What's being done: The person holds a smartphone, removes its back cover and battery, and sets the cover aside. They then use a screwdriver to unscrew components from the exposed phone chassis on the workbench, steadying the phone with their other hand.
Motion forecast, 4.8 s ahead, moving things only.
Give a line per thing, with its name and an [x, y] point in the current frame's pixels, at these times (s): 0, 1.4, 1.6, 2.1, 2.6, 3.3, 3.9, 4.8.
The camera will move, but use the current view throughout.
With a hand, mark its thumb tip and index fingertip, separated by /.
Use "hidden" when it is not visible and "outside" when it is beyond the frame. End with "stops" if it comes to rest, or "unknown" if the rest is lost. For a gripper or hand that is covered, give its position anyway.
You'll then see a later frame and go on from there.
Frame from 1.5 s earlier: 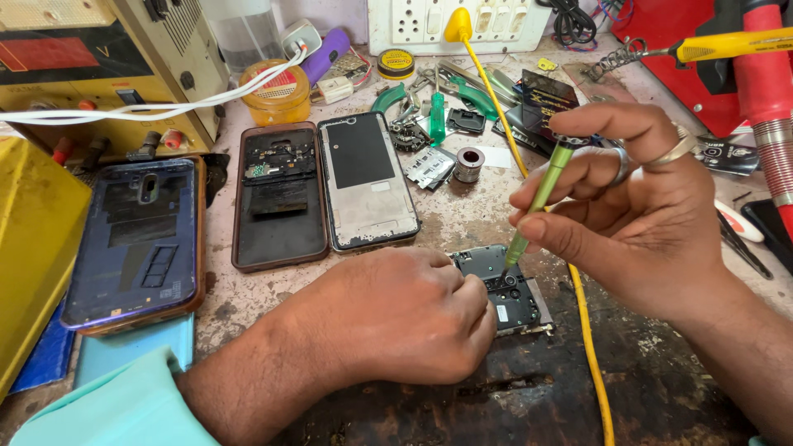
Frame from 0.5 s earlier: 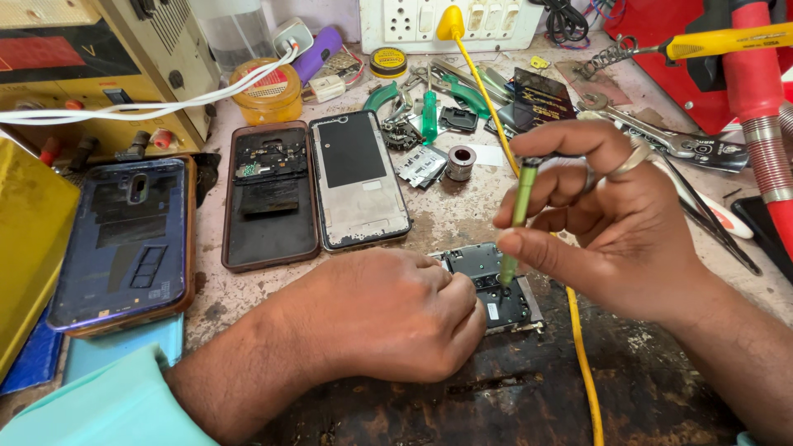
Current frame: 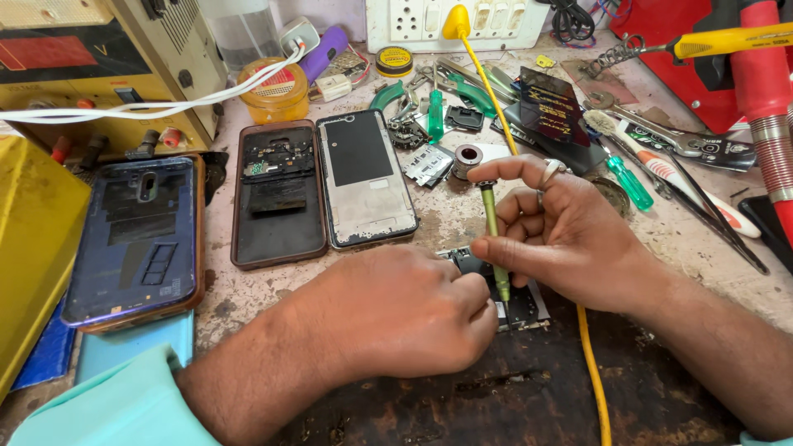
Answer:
green precision screwdriver: [494, 242] [524, 201] [526, 200] [551, 208] [526, 245] [520, 248] [527, 258] [518, 235]
opened smartphone chassis with battery: [456, 295] [439, 303] [439, 303] [439, 303] [456, 296] [506, 296] [429, 297] [430, 291]
black motherboard cover plate: [506, 289] [506, 289] [506, 289] [506, 289] [506, 289] [506, 289] [506, 289] [495, 269]
left hand: [453, 325]/[451, 309] [276, 213]/[262, 216] [281, 207]/[263, 218] [460, 290]/[449, 281] [485, 320]/[463, 278] [479, 321]/[459, 283] [474, 336]/[474, 293] [480, 308]/[500, 252]
right hand: [482, 253]/[473, 184] [510, 210]/[515, 141] [510, 210]/[514, 139] [521, 196]/[520, 146] [494, 231]/[497, 190] [498, 229]/[495, 199] [491, 236]/[481, 207] [536, 290]/[522, 255]

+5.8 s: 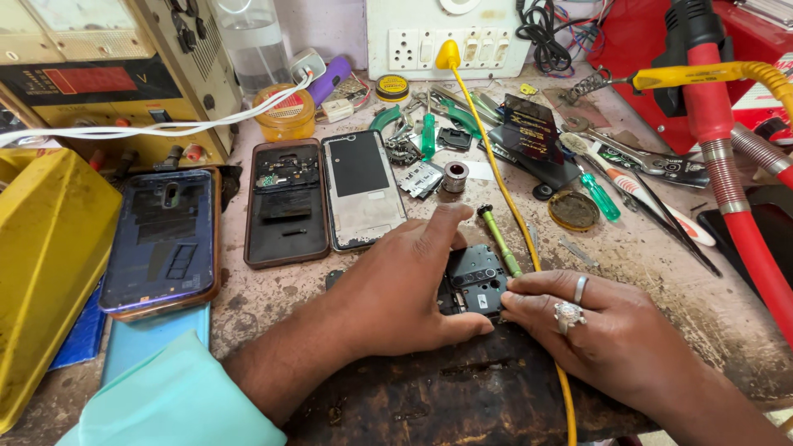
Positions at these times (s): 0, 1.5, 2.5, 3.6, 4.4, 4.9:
opened smartphone chassis with battery: [440, 291] [433, 287] [424, 306] [422, 297] [422, 301] [417, 296]
black motherboard cover plate: [480, 279] [486, 272] [487, 276] [477, 269] [479, 267] [503, 258]
left hand: [484, 329]/[463, 204] [497, 343]/[471, 186] [457, 294]/[489, 254] [445, 291]/[450, 271] [447, 246]/[453, 219] [463, 216]/[456, 195]
right hand: [524, 324]/[510, 305] [533, 306]/[526, 281] [525, 310]/[513, 284] [523, 314]/[504, 291] [529, 304]/[511, 280] [549, 286]/[557, 284]

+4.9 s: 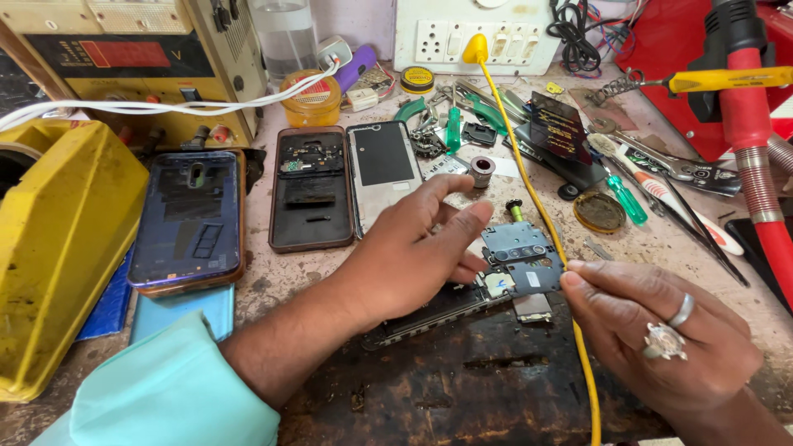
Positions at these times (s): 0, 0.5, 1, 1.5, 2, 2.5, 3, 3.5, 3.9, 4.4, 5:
black motherboard cover plate: [523, 256] [506, 247] [327, 168] [315, 187] stops
left hand: [485, 212]/[475, 191] [486, 232]/[479, 190] [312, 155]/[325, 139] [299, 173]/[299, 150] [317, 127]/[311, 118] [322, 120]/[322, 110] [284, 100]/[294, 79] [331, 162]/[341, 147] [412, 204]/[398, 194] [469, 376]/[447, 242] [485, 338]/[456, 227]
right hand: [567, 287]/[577, 285] [555, 293]/[549, 278] [556, 295]/[548, 277] [551, 294]/[545, 284] [549, 335]/[537, 315] [516, 294]/[525, 277] [353, 190]/[357, 185] [505, 196]/[501, 182] [533, 233]/[525, 226] [524, 268]/[521, 254] [525, 243]/[530, 226]

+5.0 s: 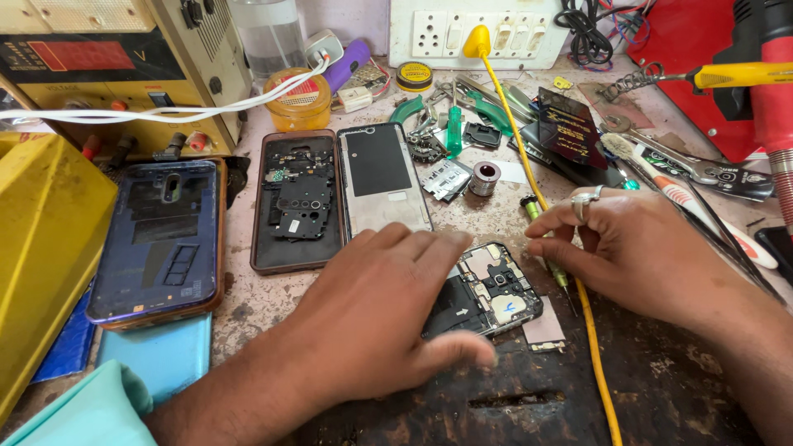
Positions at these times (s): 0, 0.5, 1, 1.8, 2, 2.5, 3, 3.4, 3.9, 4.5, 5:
green precision screwdriver: [549, 248] [549, 248] [549, 248] [549, 248] [549, 248] [549, 248] [549, 248] [549, 248] [549, 248] [562, 249] [605, 187]
opened smartphone chassis with battery: [455, 304] [455, 304] [455, 304] [455, 304] [450, 315] [451, 306] [447, 311] [447, 311] [447, 311] [475, 308] [500, 279]
left hand: [492, 360]/[459, 237] [413, 228]/[414, 221] [420, 219]/[431, 205] [454, 267]/[442, 263] [471, 274]/[449, 274] [457, 297]/[450, 297] [444, 246]/[438, 246] [406, 208]/[411, 199] [474, 364]/[442, 256] [494, 354]/[476, 259] [530, 325]/[510, 236]
right hand: [533, 250]/[537, 231] [527, 243]/[526, 222] [527, 244]/[528, 231] [507, 258]/[502, 239] [504, 260]/[503, 240] [492, 266]/[490, 243] [495, 269]/[487, 247] [502, 365]/[461, 245] [563, 197]/[565, 185] [525, 239]/[540, 206] [571, 181]/[594, 118]

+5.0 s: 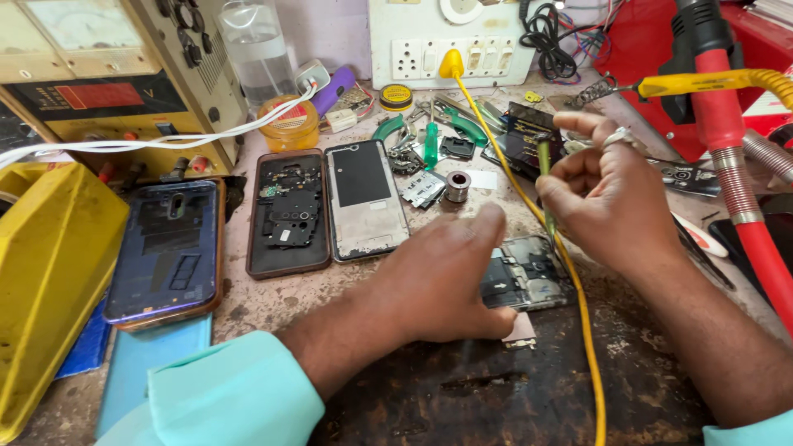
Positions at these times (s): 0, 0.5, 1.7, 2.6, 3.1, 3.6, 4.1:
green precision screwdriver: [546, 186] [407, 180] [376, 203] [383, 199] [382, 202] [394, 202] [363, 204]
opened smartphone chassis with battery: [481, 279] [493, 280] [490, 279] [491, 283] stops
left hand: [512, 322]/[491, 239] [393, 240]/[405, 236] [428, 320]/[406, 271] [453, 362]/[413, 269] [438, 351]/[415, 274] [439, 305]/[420, 268] [431, 279]/[423, 265]
right hand: [547, 185]/[564, 127] [439, 188]/[460, 122] [440, 218]/[461, 153] [449, 211]/[477, 144] [447, 210]/[474, 146] [436, 229]/[464, 155] [426, 224]/[444, 161]

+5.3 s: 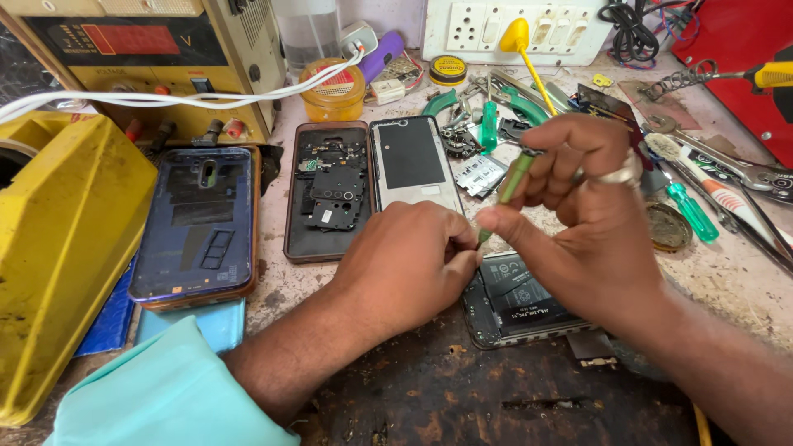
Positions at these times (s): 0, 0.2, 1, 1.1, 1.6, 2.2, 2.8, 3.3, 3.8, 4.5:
green precision screwdriver: [504, 195] [500, 195] [504, 197] [502, 192] [525, 237] [535, 229] [532, 235] [540, 234] [521, 245] [523, 246]
left hand: [472, 258]/[468, 254] [472, 259]/[467, 251] [476, 253]/[469, 253] [475, 252]/[468, 255] [462, 200]/[440, 203] [349, 229]/[339, 219] [468, 270]/[479, 265] [472, 297]/[481, 282] [466, 291]/[484, 288] [469, 296]/[480, 291]
right hand: [487, 228]/[528, 141] [491, 224]/[526, 138] [493, 206]/[532, 132] [498, 210]/[528, 135] [529, 255]/[569, 181] [525, 250]/[574, 170] [522, 256]/[570, 176] [511, 265]/[574, 175] [525, 271]/[550, 196] [523, 272]/[549, 195]

